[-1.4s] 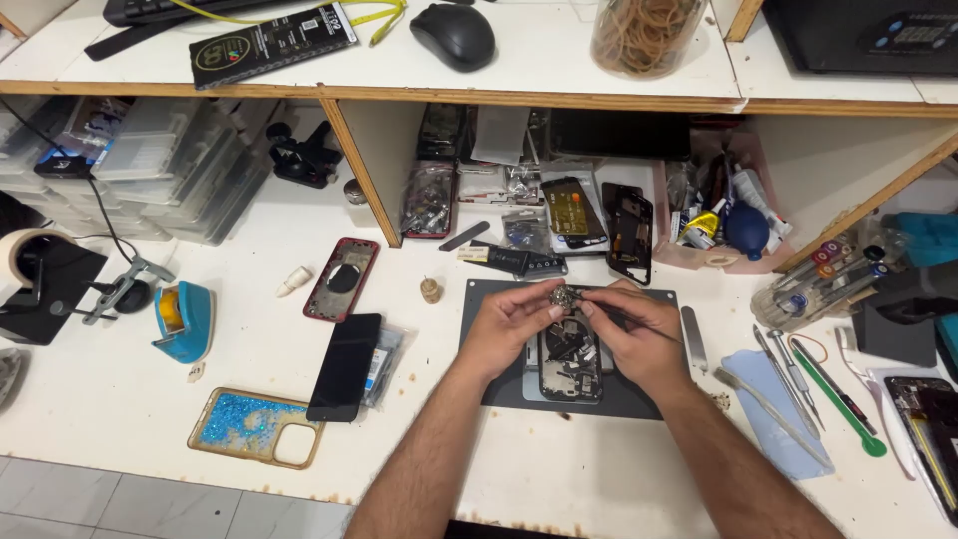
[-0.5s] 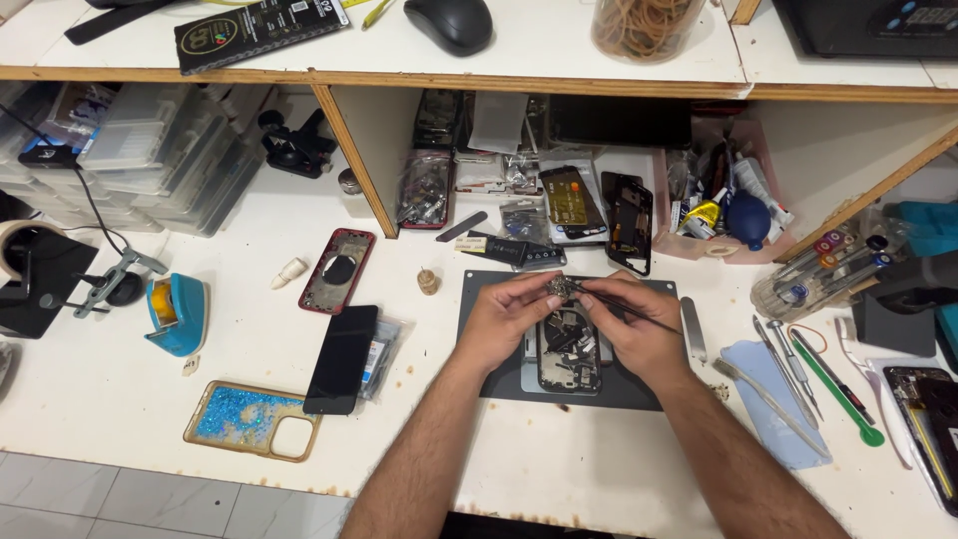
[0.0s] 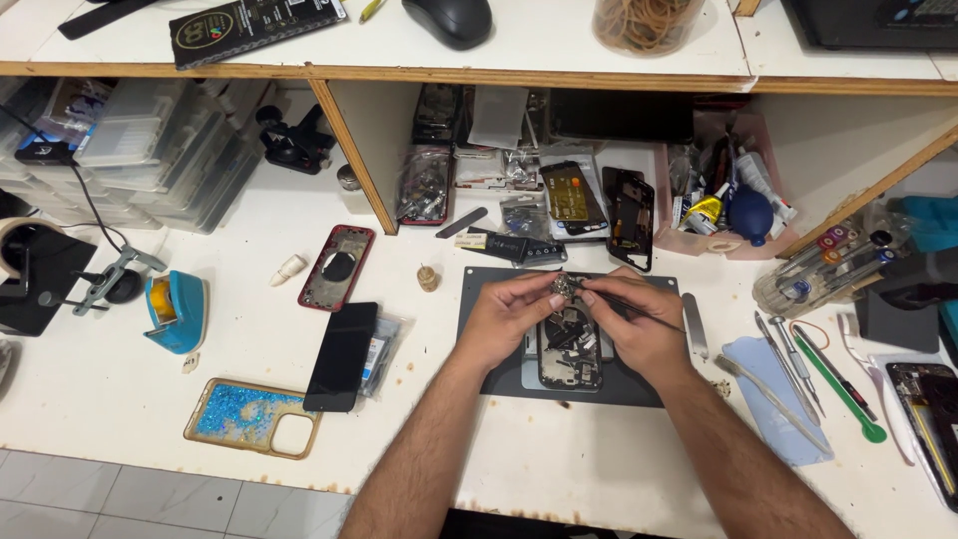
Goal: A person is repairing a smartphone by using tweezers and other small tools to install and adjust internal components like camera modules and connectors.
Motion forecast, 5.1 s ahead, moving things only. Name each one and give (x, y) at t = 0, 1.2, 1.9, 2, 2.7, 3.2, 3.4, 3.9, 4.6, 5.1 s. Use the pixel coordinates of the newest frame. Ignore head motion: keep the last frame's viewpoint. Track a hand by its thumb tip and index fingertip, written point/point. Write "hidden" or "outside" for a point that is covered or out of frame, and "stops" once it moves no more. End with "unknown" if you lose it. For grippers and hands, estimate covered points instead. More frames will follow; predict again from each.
black tweezers: (632, 308) (631, 308) (628, 308) (628, 308) (641, 294) (639, 286) (675, 273) (662, 278) (668, 276) (666, 267)
right hand: (582, 294)/(582, 282) (582, 296)/(584, 281) (580, 294)/(582, 280) (581, 295)/(582, 282) (594, 286)/(593, 274) (604, 279)/(596, 266) (626, 263)/(628, 250) (637, 287)/(633, 273) (641, 286)/(642, 273) (638, 271)/(638, 255)

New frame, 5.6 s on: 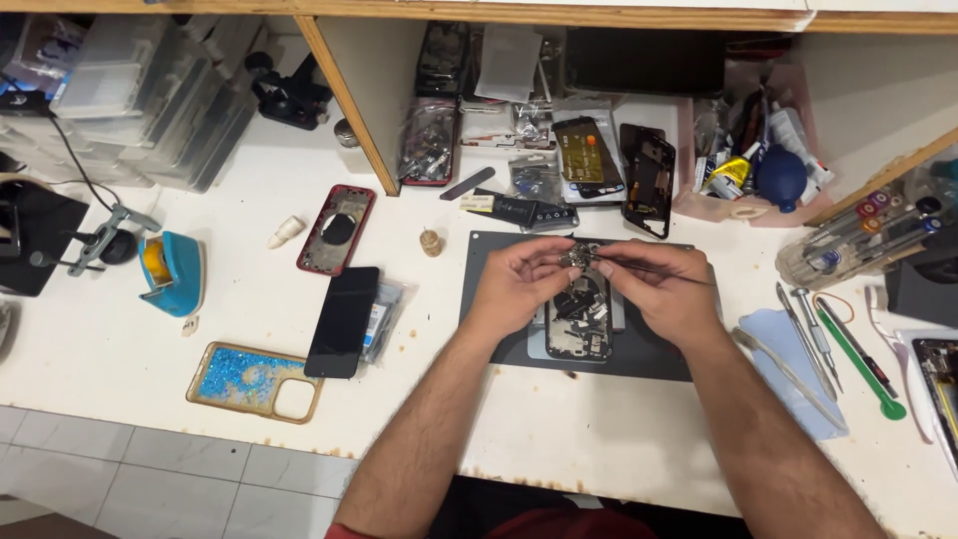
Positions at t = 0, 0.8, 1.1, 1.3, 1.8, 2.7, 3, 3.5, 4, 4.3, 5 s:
black tweezers: (650, 269) (650, 273) (649, 274) (650, 274) (686, 255) (683, 252) (682, 252) (684, 250) (681, 249) (660, 272) (665, 271)
right hand: (603, 268)/(602, 249) (605, 269)/(603, 253) (601, 267)/(599, 254) (601, 266)/(600, 255) (635, 246)/(637, 236) (657, 262)/(657, 247) (657, 263)/(656, 249) (659, 260)/(658, 244) (636, 248)/(641, 228) (606, 274)/(607, 255) (613, 268)/(613, 252)

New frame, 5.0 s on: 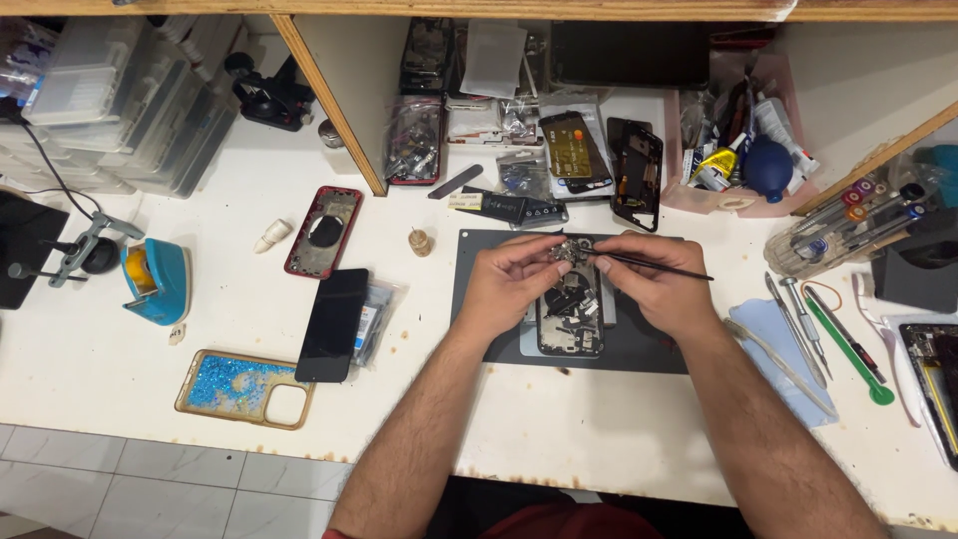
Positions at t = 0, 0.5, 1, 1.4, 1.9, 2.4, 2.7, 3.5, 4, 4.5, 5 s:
black tweezers: (651, 265) (643, 265) (644, 263) (647, 261) (654, 243) (693, 232) (676, 240) (679, 238) (667, 253) (667, 259) (668, 262)
right hand: (599, 264)/(599, 248) (594, 263)/(594, 249) (596, 259)/(594, 251) (597, 260)/(596, 246) (617, 244)/(609, 230) (655, 239)/(654, 227) (644, 253)/(643, 238) (647, 247)/(643, 231) (617, 251)/(620, 234) stops

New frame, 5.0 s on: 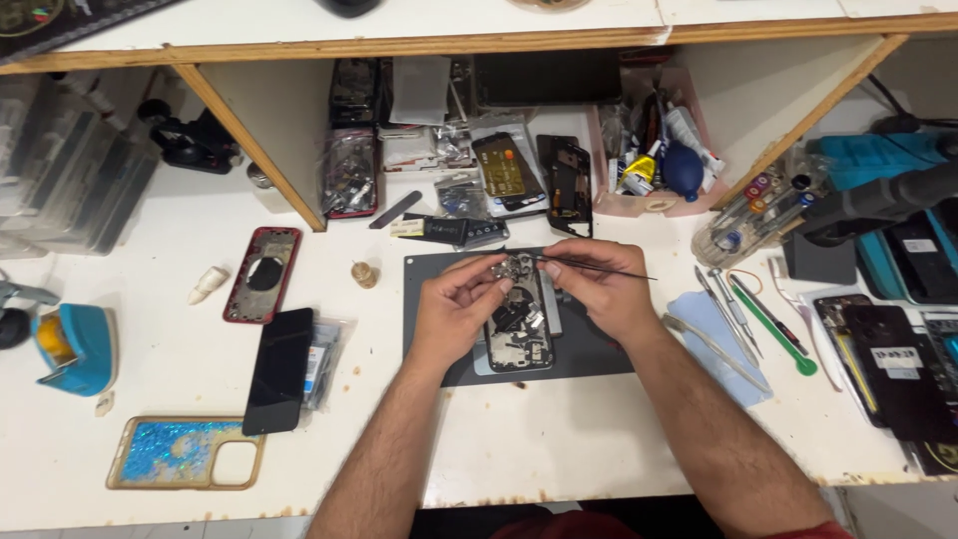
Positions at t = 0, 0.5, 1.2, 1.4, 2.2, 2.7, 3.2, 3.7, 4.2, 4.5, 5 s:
black tweezers: (596, 268) (596, 268) (588, 275) (584, 276) (581, 282) (582, 273) (581, 266) (584, 269) (583, 274) (578, 286) (569, 302)
right hand: (546, 269)/(547, 253) (546, 270)/(547, 253) (540, 278)/(537, 263) (535, 282)/(534, 266) (533, 281)/(530, 270) (537, 274)/(533, 258) (530, 276)/(535, 243) (531, 275)/(537, 248) (533, 276)/(540, 252) (526, 272)/(534, 261) (527, 279)/(523, 281)

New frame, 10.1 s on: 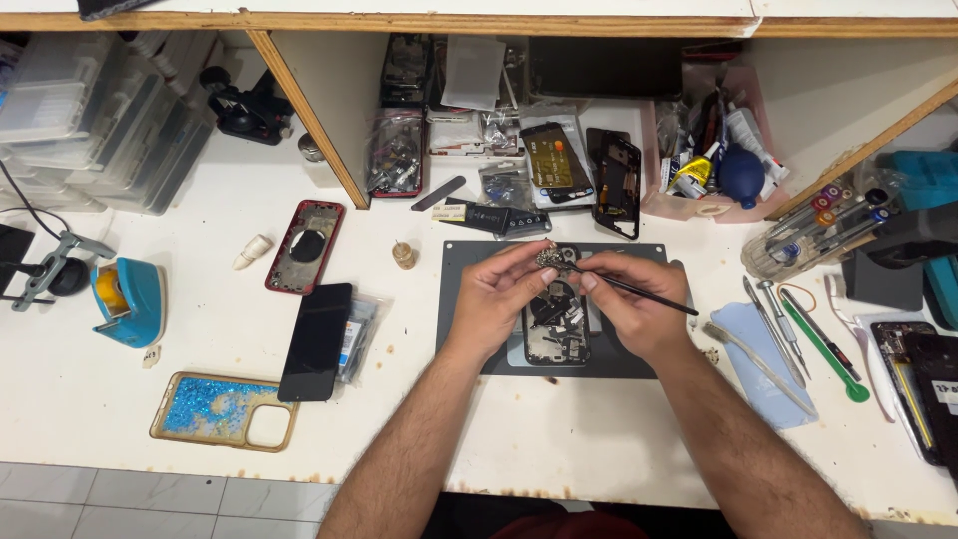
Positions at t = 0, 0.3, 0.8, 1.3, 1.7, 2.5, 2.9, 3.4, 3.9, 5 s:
black tweezers: (635, 290) (635, 290) (654, 280) (661, 248) (652, 251) (645, 270) (639, 277) (638, 278) (640, 275) (669, 241)
right hand: (584, 278)/(583, 265) (583, 278)/(581, 268) (595, 265)/(595, 253) (637, 257)/(627, 247) (631, 259)/(623, 248) (595, 273)/(591, 258) (588, 279)/(586, 262) (588, 278)/(587, 262) (587, 274)/(586, 262) (632, 247)/(625, 234)

